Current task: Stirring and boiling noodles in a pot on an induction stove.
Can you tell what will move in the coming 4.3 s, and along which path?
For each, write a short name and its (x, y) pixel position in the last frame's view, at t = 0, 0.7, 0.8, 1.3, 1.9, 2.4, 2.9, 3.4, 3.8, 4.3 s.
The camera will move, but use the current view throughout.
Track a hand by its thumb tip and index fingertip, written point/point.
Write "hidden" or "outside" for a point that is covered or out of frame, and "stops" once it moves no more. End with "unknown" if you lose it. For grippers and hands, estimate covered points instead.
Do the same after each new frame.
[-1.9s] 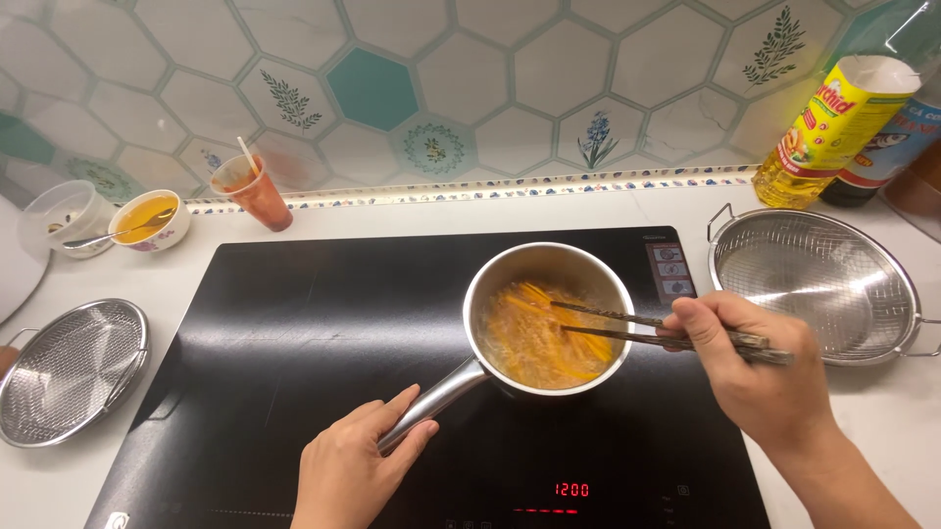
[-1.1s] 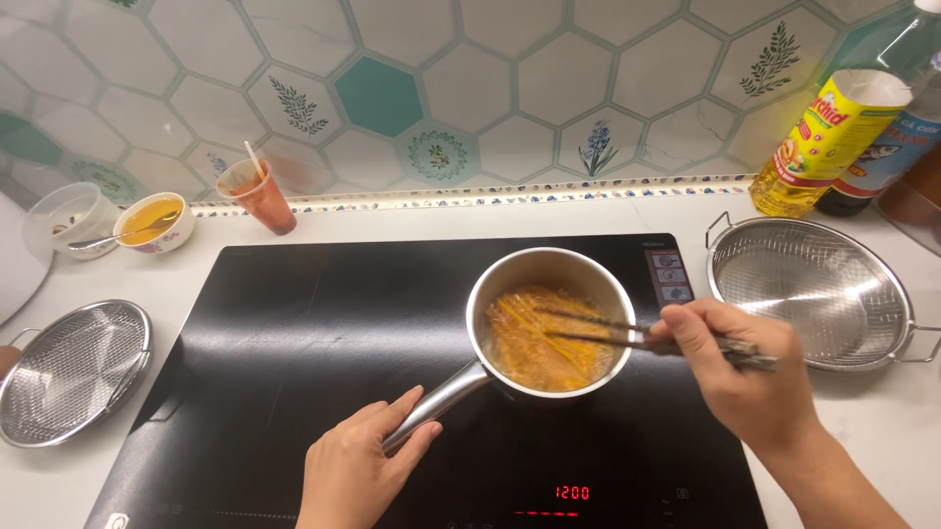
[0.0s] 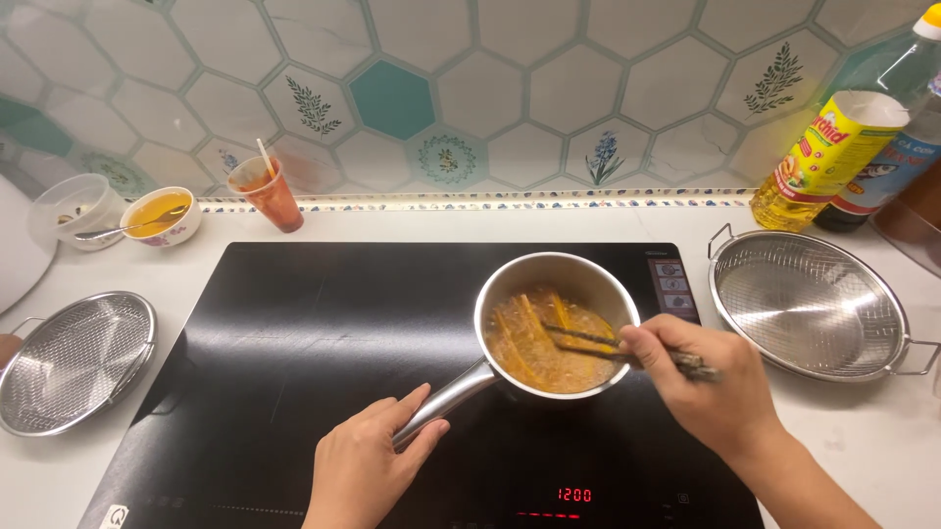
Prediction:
pair of dark wooden chopsticks: (626, 353) (654, 330) (640, 343) (638, 351) (649, 336) (644, 352) (661, 340) (661, 336) (631, 355) (659, 336)
right hand: (632, 334)/(633, 339) (666, 310)/(662, 313) (652, 324)/(642, 330) (650, 331)/(641, 335) (659, 319)/(654, 323) (653, 327)/(648, 335) (677, 310)/(669, 327) (667, 316)/(663, 318) (640, 337)/(633, 339) (674, 313)/(664, 318)

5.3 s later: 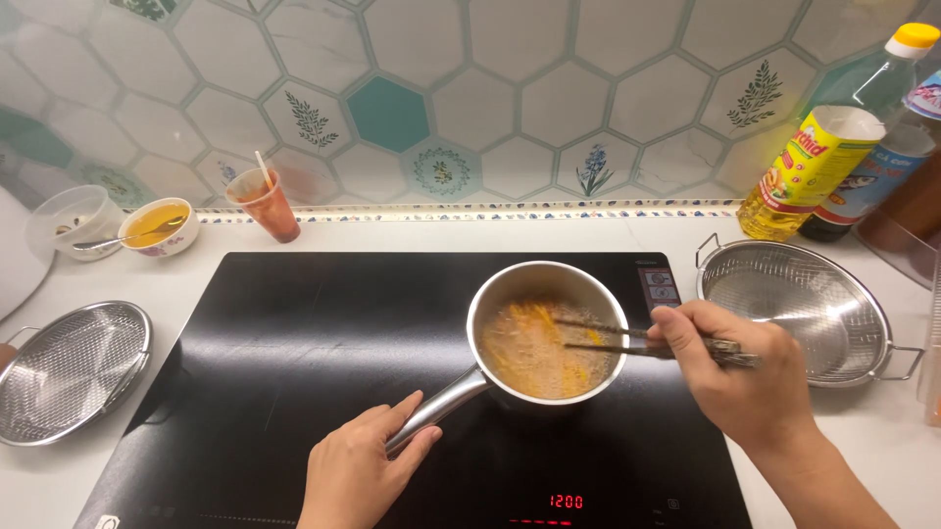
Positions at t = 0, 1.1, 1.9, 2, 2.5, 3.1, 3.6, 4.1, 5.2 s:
pair of dark wooden chopsticks: (651, 342) (656, 337) (667, 322) (656, 330) (633, 317) (626, 318) (634, 336) (624, 374) (625, 353)
left hand: (434, 432)/(418, 391) (437, 430)/(423, 388) (437, 431)/(423, 389) (437, 431)/(423, 392) (436, 431)/(422, 392) (441, 430)/(423, 393) (473, 348)/(462, 343) (493, 333)/(478, 332) (497, 338)/(466, 318)
right hand: (663, 318)/(660, 327) (667, 303)/(659, 316) (673, 286)/(669, 308) (655, 296)/(651, 315) (643, 302)/(638, 303) (644, 283)/(627, 309) (687, 308)/(656, 339) (653, 375)/(643, 382) (635, 345)/(636, 357)

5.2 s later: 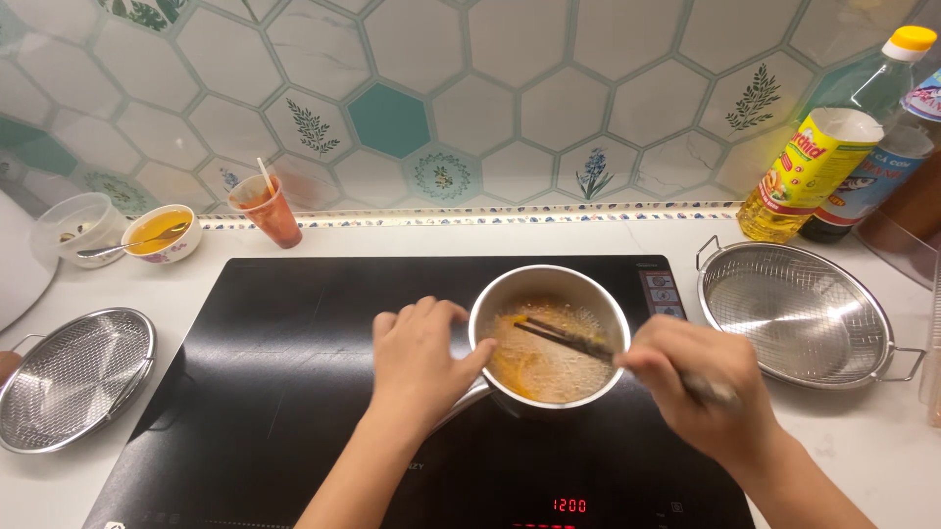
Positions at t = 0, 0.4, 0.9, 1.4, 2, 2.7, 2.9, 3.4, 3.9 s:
pair of dark wooden chopsticks: (617, 359) (615, 344) (639, 334) (624, 351) (619, 346) (631, 344) (635, 336) (619, 345) (652, 336)
left hand: (492, 343)/(460, 324) (436, 423)/(407, 407) (468, 453)/(453, 451) outside/(531, 520) outside/(523, 518) (536, 511)/(500, 510) (524, 492)/(493, 496) (432, 431)/(408, 407) (432, 434)/(412, 412)
right hand: (626, 351)/(628, 362) (623, 330)/(614, 330) (644, 312)/(637, 314) (624, 334)/(621, 337) (624, 324)/(617, 327) (641, 320)/(635, 321) (640, 316)/(636, 314) (631, 323)/(618, 331) (655, 312)/(652, 315)

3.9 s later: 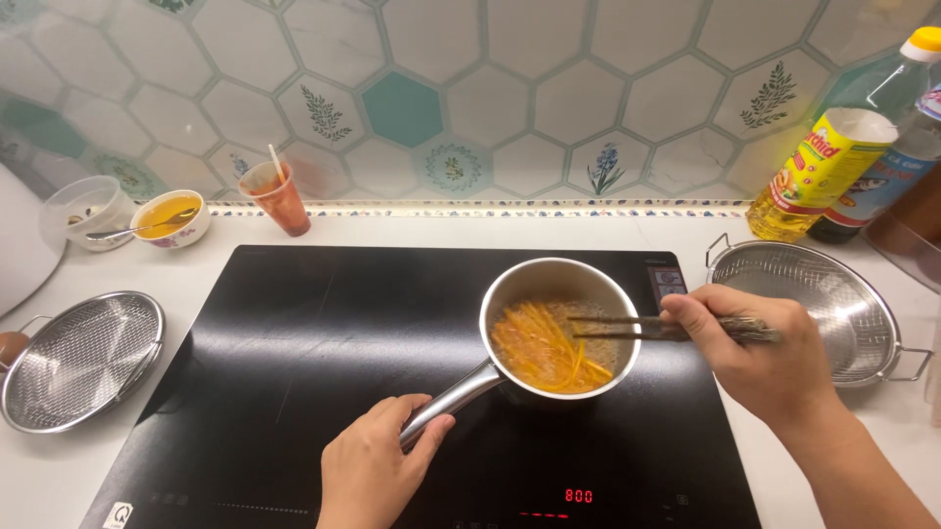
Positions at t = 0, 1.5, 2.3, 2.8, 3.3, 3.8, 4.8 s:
pair of dark wooden chopsticks: (670, 329) (644, 328) (614, 347) (648, 325) (685, 301) (675, 320) (640, 334)
right hand: (674, 305)/(670, 309) (687, 285)/(658, 309) (621, 324)/(608, 340) (712, 271)/(671, 311) (708, 259)/(685, 287) (688, 278)/(671, 313) (642, 332)/(636, 320)

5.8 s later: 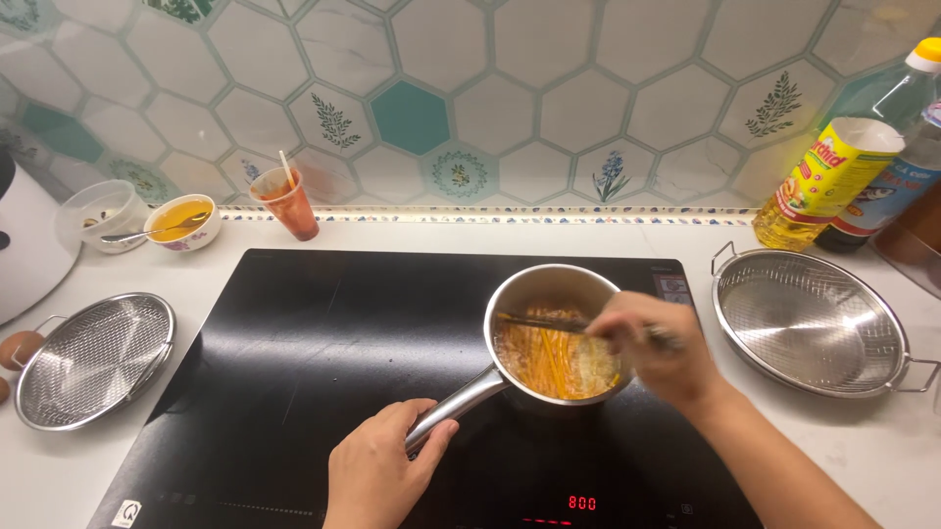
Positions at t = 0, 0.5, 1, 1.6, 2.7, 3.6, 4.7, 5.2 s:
pair of dark wooden chopsticks: (591, 329) (673, 313) (655, 341) (655, 328) (677, 331) (668, 337) (613, 357) (647, 337)
right hand: (606, 322)/(597, 336) (743, 251)/(692, 303) (657, 319)/(647, 328) (668, 305)/(652, 303) (683, 299)/(668, 299) (670, 305)/(659, 307) (616, 349)/(612, 346) (641, 323)/(635, 321)

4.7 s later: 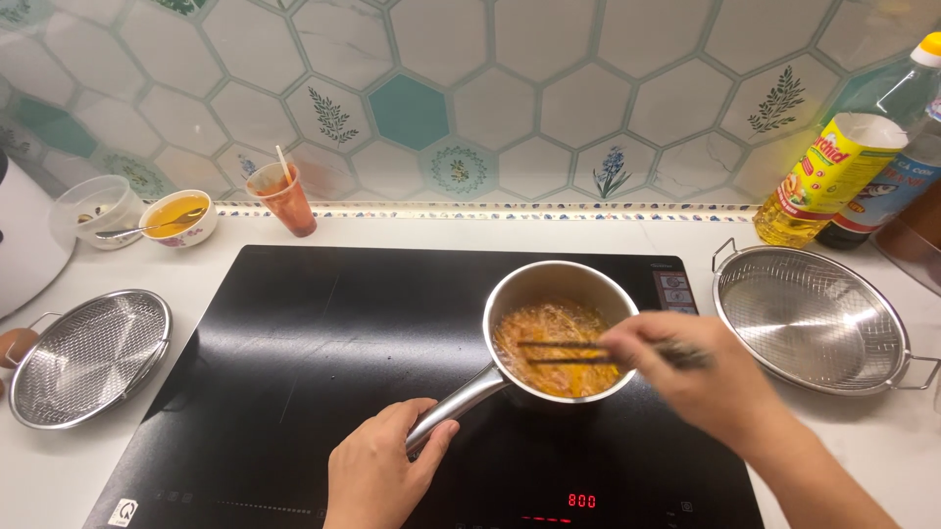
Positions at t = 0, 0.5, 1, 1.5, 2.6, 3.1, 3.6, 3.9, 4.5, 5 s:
pair of dark wooden chopsticks: (612, 354) (646, 334) (690, 316) (661, 335) (648, 316) (648, 337) (625, 332) (641, 344) (649, 332) (646, 325)
right hand: (615, 346)/(611, 343) (640, 320)/(634, 317) (702, 271)/(688, 298) (663, 291)/(655, 325) (657, 295)/(650, 295) (651, 302)/(640, 321) (640, 308)/(626, 320) (645, 329)/(634, 331) (663, 317)/(649, 316) (657, 313)/(646, 315)

